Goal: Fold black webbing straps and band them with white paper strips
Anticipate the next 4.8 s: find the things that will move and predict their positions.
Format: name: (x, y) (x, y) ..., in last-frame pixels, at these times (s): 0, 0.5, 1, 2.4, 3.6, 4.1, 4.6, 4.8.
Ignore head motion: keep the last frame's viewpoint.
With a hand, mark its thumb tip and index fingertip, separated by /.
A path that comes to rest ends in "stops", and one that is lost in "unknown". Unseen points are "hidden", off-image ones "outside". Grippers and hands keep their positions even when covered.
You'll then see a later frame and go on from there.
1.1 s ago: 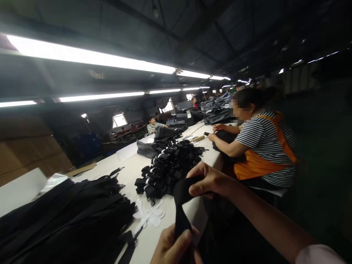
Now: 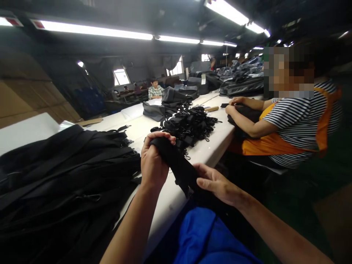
black webbing strap with hooks: (177, 163) (209, 198) (171, 179) (153, 156) (185, 165) (192, 163) (187, 168) (188, 154)
left hand: (167, 138)/(164, 135) (186, 131)/(178, 129) (149, 154)/(149, 142) (141, 141)/(141, 141) (194, 198)/(199, 210) (194, 168)/(188, 155) (188, 163)/(193, 169) (187, 162)/(188, 165)
right hand: (200, 182)/(189, 173) (231, 241)/(207, 216) (194, 197)/(196, 205) (178, 177)/(179, 178) (186, 153)/(187, 156) (196, 152)/(198, 149) unknown

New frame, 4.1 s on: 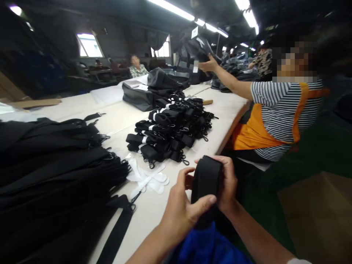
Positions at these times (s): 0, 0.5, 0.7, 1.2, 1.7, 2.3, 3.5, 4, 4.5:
black webbing strap with hooks: (207, 185) (201, 195) (197, 169) (197, 171) (207, 180) (191, 169) (99, 182) (102, 179) (138, 180)
white paper strip: hidden hidden hidden hidden hidden hidden (147, 177) (149, 162) (168, 161)
left hand: (215, 197)/(198, 171) (206, 190)/(209, 194) (199, 182)/(199, 186) (194, 179)/(194, 184) (208, 188)/(195, 173) (194, 175)/(193, 176) (100, 182)/(108, 178) (103, 183)/(109, 177) (135, 190)/(139, 180)

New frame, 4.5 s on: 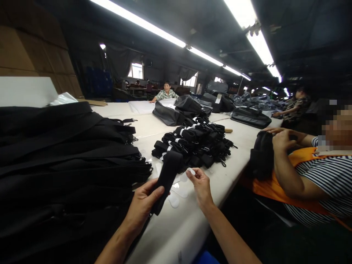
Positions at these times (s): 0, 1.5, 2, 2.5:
black webbing strap with hooks: (167, 180) (195, 204) (185, 206) (186, 210)
white paper strip: (191, 172) (208, 223) (191, 200) (187, 201)
left hand: (165, 186)/(166, 180) (196, 207)/(191, 205) (188, 209)/(191, 205) (187, 198)/(190, 200)
right hand: (186, 172)/(188, 173) (209, 226)/(198, 215) (189, 201)/(187, 205) (187, 202)/(186, 207)

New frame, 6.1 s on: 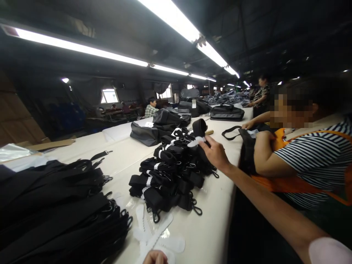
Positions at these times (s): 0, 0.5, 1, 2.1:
black webbing strap with hooks: (198, 132) (170, 141) hidden hidden
white paper strip: (196, 142) (171, 142) hidden hidden

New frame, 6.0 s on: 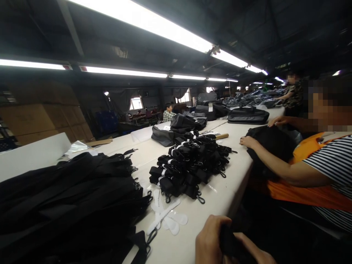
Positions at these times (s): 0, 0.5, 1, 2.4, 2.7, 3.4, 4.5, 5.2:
black webbing strap with hooks: (232, 243) (228, 239) (223, 233) (181, 211) (177, 205) (184, 206) (240, 227) (238, 263)

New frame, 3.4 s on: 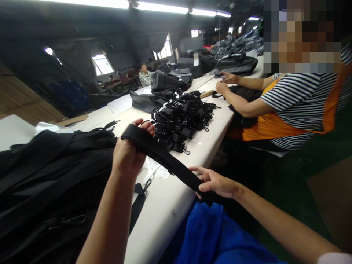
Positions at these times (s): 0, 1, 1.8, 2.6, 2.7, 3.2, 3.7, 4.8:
black webbing strap with hooks: (165, 159) (213, 163) (209, 186) (212, 170) (220, 169) (211, 176) (199, 169) (120, 173)
left hand: (143, 125)/(142, 120) (209, 197)/(209, 177) (220, 211)/(222, 185) (206, 179)/(207, 178) unknown
right hand: (201, 187)/(190, 175) (207, 145)/(202, 140) (203, 152)/(201, 143) (210, 152)/(203, 157) (218, 150)/(210, 155) (217, 151)/(218, 146) (205, 146)/(206, 138) (163, 160)/(163, 161)

